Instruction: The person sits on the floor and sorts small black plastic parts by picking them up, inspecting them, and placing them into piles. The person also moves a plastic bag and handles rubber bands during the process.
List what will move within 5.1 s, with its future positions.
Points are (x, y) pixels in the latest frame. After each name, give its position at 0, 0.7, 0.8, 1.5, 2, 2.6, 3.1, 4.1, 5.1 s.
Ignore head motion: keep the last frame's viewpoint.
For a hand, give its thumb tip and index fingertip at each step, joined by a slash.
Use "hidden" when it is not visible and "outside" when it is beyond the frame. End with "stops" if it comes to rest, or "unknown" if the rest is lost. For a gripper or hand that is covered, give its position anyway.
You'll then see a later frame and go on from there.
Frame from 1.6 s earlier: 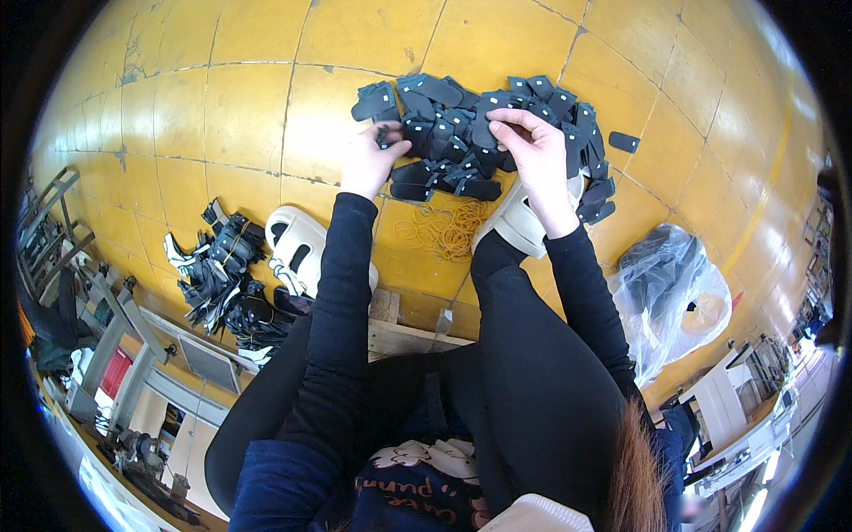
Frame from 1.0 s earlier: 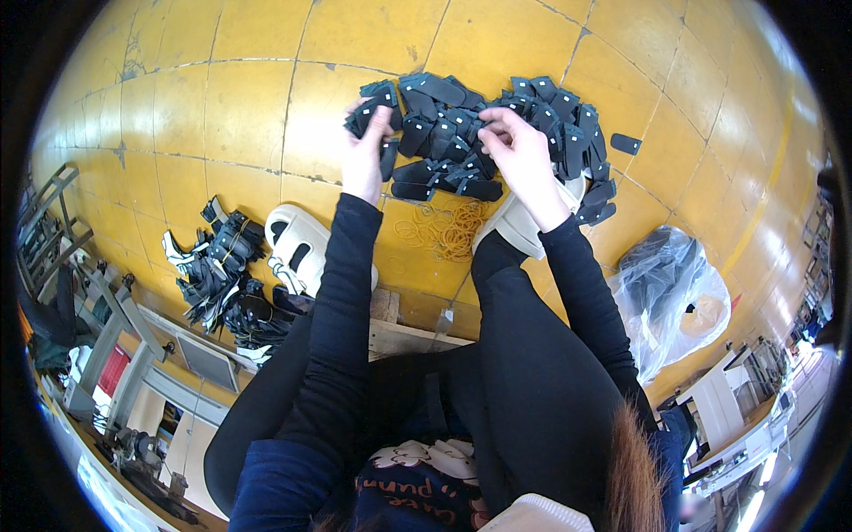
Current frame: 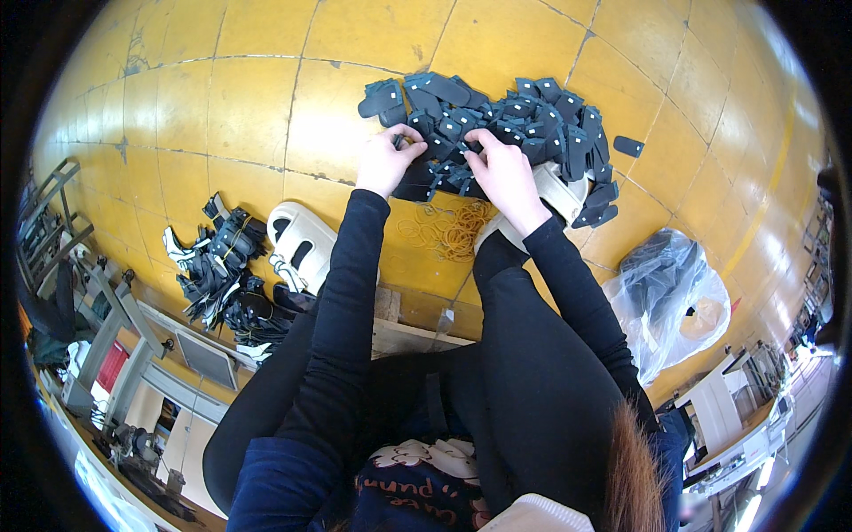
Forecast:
flat black tab with white label: (378, 102) (358, 128) (352, 130) (342, 123) stops
small bunch of black tabs: (401, 142) (328, 137) (325, 139) (379, 120) (412, 127) (414, 116) (407, 131) (413, 131) (396, 128)
thin stack of black tabs: hidden hidden hidden (414, 122) (462, 119) (464, 128) (454, 131) (463, 128) (456, 135)
left hand: (421, 145)/(414, 138) (351, 122)/(346, 130) (347, 122)/(340, 129) (409, 110)/(399, 112) (450, 123)/(447, 107) (444, 112)/(430, 98) (433, 116)/(439, 122) (445, 133)/(443, 116) (426, 119)/(428, 112)
right hand: (471, 154)/(472, 140) (469, 162)/(469, 153) (469, 160)/(469, 151) (456, 144)/(456, 130) (476, 123)/(483, 108) (473, 133)/(473, 122) (466, 127)/(467, 115) (475, 126)/(475, 115) (460, 139)/(456, 135)

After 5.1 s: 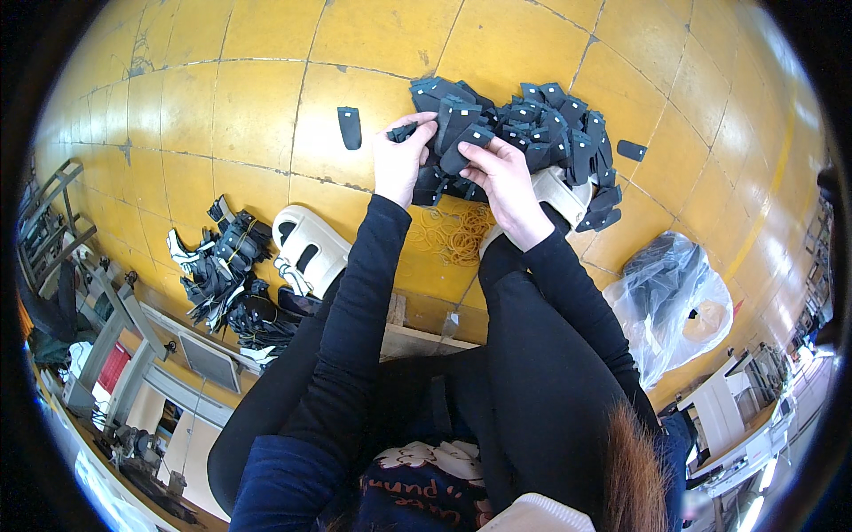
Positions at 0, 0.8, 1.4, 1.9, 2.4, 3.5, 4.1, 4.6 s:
small bunch of black tabs: (402, 133) (379, 132) (418, 153) (438, 150) (435, 147) (435, 146) (418, 147) (421, 150)
thin stack of black tabs: (462, 140) (456, 151) (454, 155) (474, 141) (484, 136) (484, 138) (470, 149) (475, 145)
left hand: (432, 124)/(434, 117) (406, 121)/(404, 119) (446, 145)/(439, 144) (462, 141)/(458, 133) (469, 141)/(467, 128) (469, 137)/(473, 129) (447, 128)/(453, 126) (444, 126)/(457, 128)
right hand: (466, 144)/(462, 140) (460, 158)/(456, 157) (455, 171)/(451, 164) (479, 141)/(484, 123) (490, 143)/(498, 131) (488, 147)/(497, 128) (473, 156)/(477, 140) (476, 150)/(485, 142)

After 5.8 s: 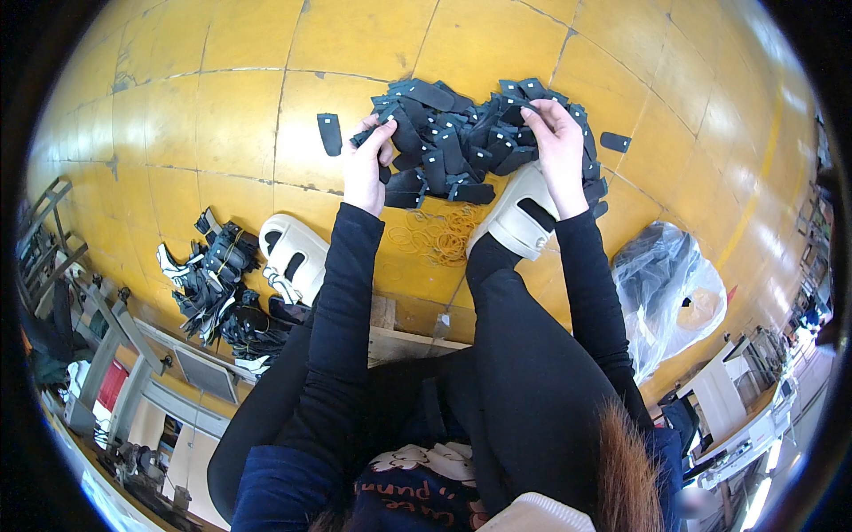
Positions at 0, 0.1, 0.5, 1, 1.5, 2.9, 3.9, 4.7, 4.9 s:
small bunch of black tabs: (363, 137) (368, 138) (410, 144) (376, 144) (391, 159) (470, 236) (354, 177) (341, 173) (415, 179)
thin stack of black tabs: (535, 113) (541, 115) (483, 133) (541, 153) (574, 173) (498, 228) (503, 226) (499, 188) (467, 162)
flat black tab with white label: (374, 167) (374, 167) (374, 167) (374, 167) (374, 167) (374, 167) (369, 160) (361, 154) (461, 157)
left hand: (392, 124)/(385, 117) (397, 125)/(388, 119) (441, 141)/(436, 132) (407, 138)/(395, 125) (417, 153)/(420, 145) (492, 251)/(497, 240) (367, 176)/(358, 174) (362, 159)/(353, 158) (437, 177)/(435, 171)
right hand: (524, 113)/(527, 108) (533, 110)/(535, 107) (497, 125)/(495, 114) (535, 160)/(538, 145) (572, 171)/(573, 163) (500, 238)/(501, 207) (494, 231)/(507, 220) (498, 197)/(495, 190) (481, 178)/(477, 165)

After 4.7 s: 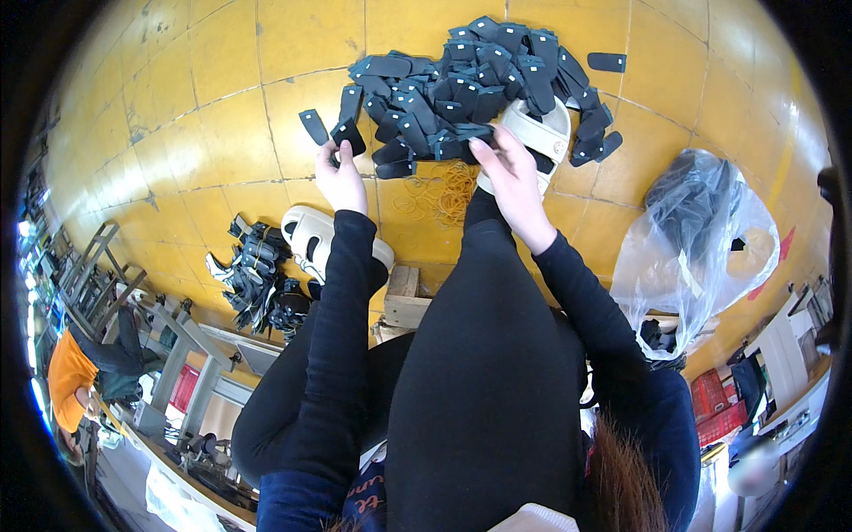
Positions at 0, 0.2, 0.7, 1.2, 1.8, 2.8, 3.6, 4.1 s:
small bunch of black tabs: (335, 158) (395, 148) (362, 163) (367, 161) (369, 164) (377, 160) (444, 147) (432, 141)
thin stack of black tabs: (475, 137) (437, 119) (549, 146) (611, 54) hidden hidden hidden hidden
thick stack of black tabs: hidden hidden (572, 73) (572, 73) (572, 73) (573, 79) (485, 109) (481, 122)
flat black tab with white label: (349, 137) (424, 116) hidden hidden hidden hidden hidden hidden
left hand: (351, 141)/(345, 142) (415, 141)/(415, 136) (379, 155)/(379, 148) (380, 152)/(378, 146) (384, 157)/(386, 152) (394, 151)/(397, 146) (468, 113)/(482, 114) (466, 115)/(474, 115)
right hand: (473, 147)/(474, 140) (446, 131)/(444, 119) (556, 157)/(565, 128) (613, 57)/(624, 45) outside (562, 88)/(582, 66) (478, 136)/(497, 85) (501, 125)/(507, 110)

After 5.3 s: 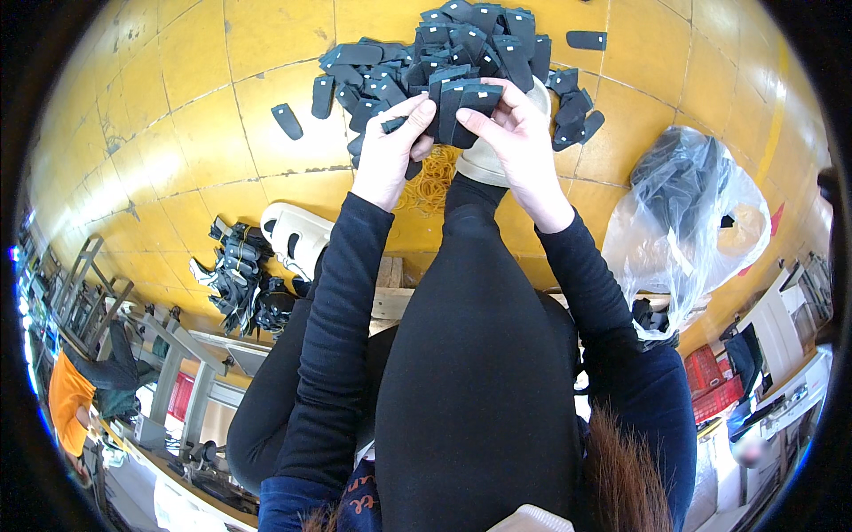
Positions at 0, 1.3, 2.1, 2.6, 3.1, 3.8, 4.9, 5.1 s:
small bunch of black tabs: (398, 129) (407, 139) (403, 140) (416, 168) (400, 144) (392, 132) (411, 138) (408, 140)
thick stack of black tabs: (463, 109) (469, 120) (463, 121) (463, 129) (467, 126) (461, 134) (475, 125) (473, 124)
left hand: (429, 104)/(438, 94) (449, 126)/(444, 107) (432, 126)/(432, 105) (412, 123)/(429, 114) (433, 140)/(435, 132) (420, 123)/(417, 118) (455, 128)/(448, 120) (452, 128)/(448, 122)
right hand: (466, 113)/(472, 91) (459, 124)/(462, 104) (451, 131)/(460, 117) (460, 133)/(468, 110) (462, 122)/(462, 114) (462, 132)/(456, 124) (490, 117)/(478, 107) (488, 118)/(474, 107)

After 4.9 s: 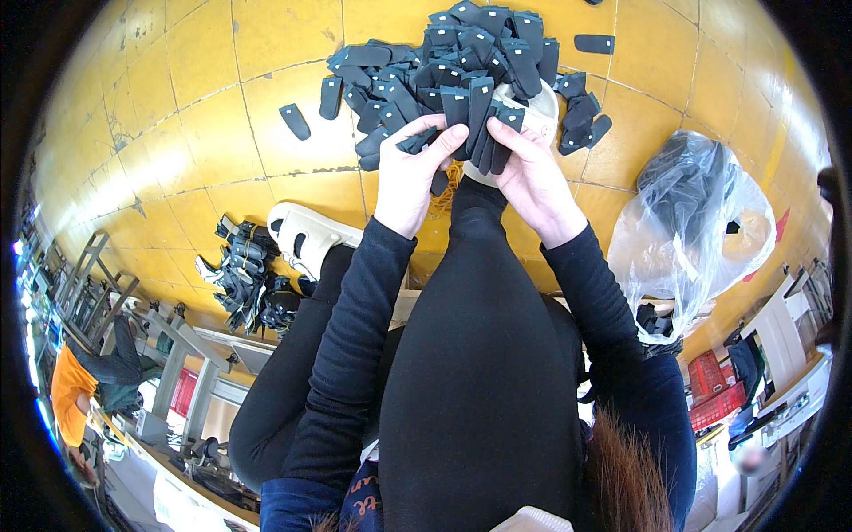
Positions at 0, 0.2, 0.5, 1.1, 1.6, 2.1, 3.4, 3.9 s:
small bunch of black tabs: (418, 141) (416, 143) (413, 146) (417, 143) (416, 146) (408, 144) (409, 143) (374, 142)
thick stack of black tabs: (482, 128) (479, 128) (474, 136) (475, 136) (477, 145) (512, 135) (479, 135) (472, 144)
left hand: (462, 131)/(455, 124) (459, 131)/(455, 125) (448, 124)/(455, 127) (452, 133)/(457, 135) (458, 143)/(457, 133) (443, 125)/(444, 126) (447, 129)/(447, 129) (399, 127)/(371, 110)
right hand: (498, 121)/(485, 110) (495, 122)/(481, 110) (485, 128)/(474, 120) (482, 135)/(474, 124) (475, 147)/(473, 123) (505, 119)/(505, 106) (482, 132)/(480, 119) (467, 141)/(466, 131)

